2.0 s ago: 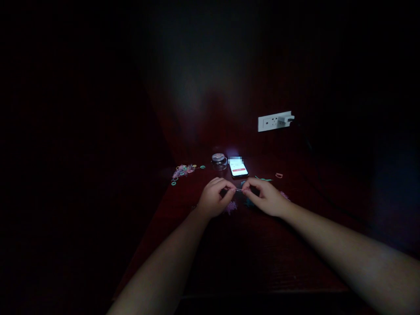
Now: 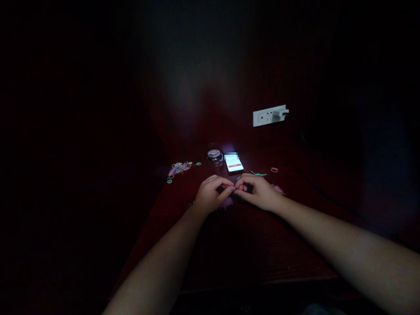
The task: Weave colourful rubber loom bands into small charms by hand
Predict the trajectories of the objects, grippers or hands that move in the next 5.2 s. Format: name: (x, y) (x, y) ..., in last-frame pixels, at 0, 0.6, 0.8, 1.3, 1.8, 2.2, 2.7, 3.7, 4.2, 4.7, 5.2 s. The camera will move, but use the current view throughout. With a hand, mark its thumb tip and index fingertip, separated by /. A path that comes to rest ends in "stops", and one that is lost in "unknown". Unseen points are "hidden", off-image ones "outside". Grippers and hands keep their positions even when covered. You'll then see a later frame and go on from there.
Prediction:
right hand: (235, 191)/(236, 191) (239, 187)/(238, 191) (238, 190)/(236, 187) (237, 190)/(238, 192) (239, 188)/(239, 190) (240, 189)/(240, 190) (239, 189)/(243, 190) (241, 183)/(242, 187) (237, 192)/(237, 189) (240, 186)/(240, 188) (242, 184)/(243, 187)

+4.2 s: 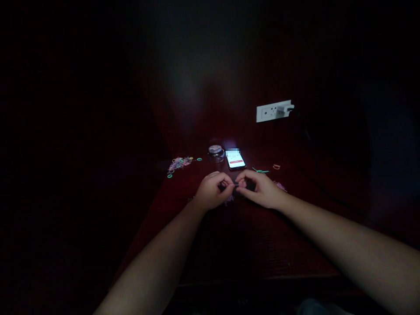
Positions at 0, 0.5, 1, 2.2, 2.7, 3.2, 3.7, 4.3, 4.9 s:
thin metal crochet hook: (247, 179) (249, 177) (250, 177) (250, 177) (249, 177) (250, 177) (282, 165) (282, 173) (282, 173)
right hand: (238, 188)/(238, 185) (242, 182)/(241, 184) (244, 180)/(244, 183) (243, 182)/(244, 184) (241, 186)/(241, 184) (242, 181)/(242, 185) (275, 168)/(275, 170) (278, 180)/(272, 183) (276, 184)/(273, 185)

